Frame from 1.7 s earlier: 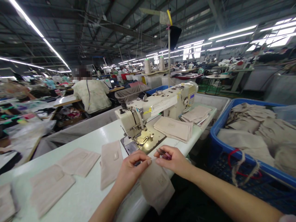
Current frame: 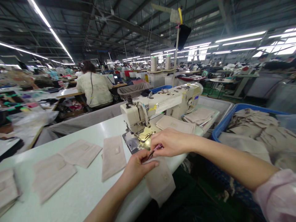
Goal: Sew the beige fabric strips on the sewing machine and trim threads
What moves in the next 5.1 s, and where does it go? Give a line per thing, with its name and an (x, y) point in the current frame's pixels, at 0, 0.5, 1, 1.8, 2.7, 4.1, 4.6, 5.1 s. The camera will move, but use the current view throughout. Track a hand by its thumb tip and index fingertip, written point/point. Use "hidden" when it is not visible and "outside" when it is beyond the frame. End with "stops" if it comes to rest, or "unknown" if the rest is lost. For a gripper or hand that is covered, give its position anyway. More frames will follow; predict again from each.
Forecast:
beige fabric piece with tab: (160, 180) (159, 177) (158, 175) (158, 177) (155, 179) (155, 178) (157, 177) (158, 177)
thread snips: (154, 150) (156, 141) (166, 140) (159, 147) (159, 146) (163, 144) (164, 147) (167, 145)
left hand: (158, 163)/(154, 162) (156, 160)/(152, 159) (152, 152)/(151, 150) (155, 155)/(153, 154) (151, 153)/(149, 154) (148, 151)/(148, 152) (152, 153)/(153, 154) (150, 154)/(151, 156)
right hand: (155, 153)/(154, 155) (154, 152)/(154, 146) (160, 148)/(162, 142) (157, 150)/(159, 150) (160, 150)/(161, 151) (155, 152)/(158, 152) (156, 159)/(158, 153) (159, 151)/(162, 153)

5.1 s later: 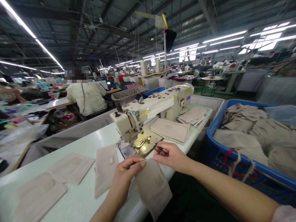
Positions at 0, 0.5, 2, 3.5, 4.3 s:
beige fabric piece with tab: (154, 187) (154, 185) (148, 192) (147, 188) (142, 179)
thread snips: (161, 150) (161, 151) (155, 155) (153, 155) hidden
left hand: (145, 162)/(146, 164) (146, 162)/(146, 163) (145, 163)/(145, 165) (141, 155)/(138, 161) (133, 151)/(133, 154)
right hand: (154, 158)/(157, 160) (155, 158)/(157, 159) (157, 155)/(157, 159) (148, 158)/(146, 158) (145, 163)/(142, 162)

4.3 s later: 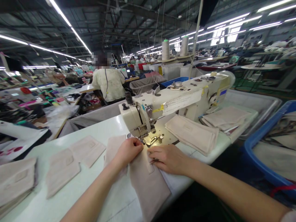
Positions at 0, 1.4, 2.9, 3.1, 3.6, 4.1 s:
beige fabric piece with tab: (148, 181) (145, 178) (146, 175) (144, 167) (143, 165) (145, 169)
thread snips: hidden hidden (168, 163) (178, 180) (171, 201) (171, 203)
left hand: (141, 147)/(141, 150) (139, 144)/(138, 148) (144, 155)/(142, 155) (156, 199)/(161, 197) (155, 190)/(158, 200) (151, 174)/(155, 161)
right hand: (153, 164)/(150, 162) (150, 160)/(147, 159) (165, 164)/(160, 161) (171, 178)/(167, 177) (164, 190)/(162, 187) (167, 194)/(166, 193)

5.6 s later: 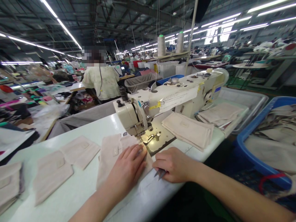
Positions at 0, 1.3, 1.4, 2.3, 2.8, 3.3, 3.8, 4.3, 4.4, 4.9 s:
beige fabric piece with tab: (136, 153) (129, 142) (129, 141) (123, 133) (122, 133) (126, 148) (150, 190) (147, 189) stops
thread snips: (160, 173) (147, 156) (147, 155) (153, 156) (153, 156) (155, 158) (156, 160) (161, 156) (161, 155) (162, 153)
left hand: (145, 162)/(148, 153) (142, 159)/(145, 153) (141, 158)/(144, 152) (138, 148)/(142, 143) (137, 148)/(141, 142) (135, 161)/(137, 159) (133, 164)/(134, 157) (131, 161)/(127, 164) (132, 163)/(127, 164) (132, 163)/(135, 159)
right hand: (159, 171)/(159, 171) (150, 155)/(147, 152) (150, 154)/(146, 151) (153, 155)/(149, 152) (153, 155)/(149, 152) (156, 143)/(154, 150) (153, 170)/(148, 160) (151, 170)/(147, 158) (147, 165)/(146, 157) (146, 158)/(148, 156)

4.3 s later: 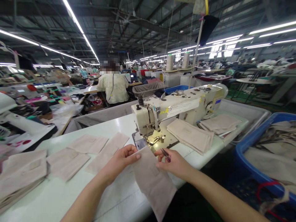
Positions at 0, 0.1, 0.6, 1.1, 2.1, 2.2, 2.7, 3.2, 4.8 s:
beige fabric piece with tab: (153, 180) (154, 180) (154, 178) (156, 182) (155, 179) (153, 180) (128, 180) (110, 153) (97, 147)
thread snips: (166, 155) (166, 153) (168, 151) (168, 149) (168, 147) (162, 149) (173, 155) (173, 159) (173, 163)
left hand: (142, 154)/(137, 157) (143, 155)/(138, 157) (144, 155)/(145, 153) (146, 156)/(147, 156) (145, 150)/(144, 152) (145, 150)/(145, 152) (127, 167)/(128, 160) (113, 144)/(111, 145) (89, 137)/(88, 139)
right hand: (157, 165)/(154, 155) (155, 160)/(153, 154) (154, 153)/(155, 153) (154, 151)/(156, 153) (157, 146)/(155, 156) (152, 154)/(155, 158) (163, 152)/(164, 156) (165, 156)/(163, 159) (165, 163)/(164, 163)

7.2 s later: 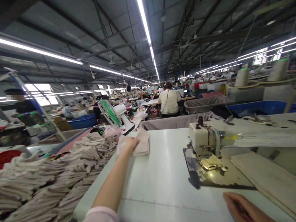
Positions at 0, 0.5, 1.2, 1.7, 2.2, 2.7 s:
thread snips: hidden (243, 201) outside outside outside outside
beige fabric piece with tab: (271, 179) (271, 179) (288, 178) (277, 196) (236, 215) (206, 203)

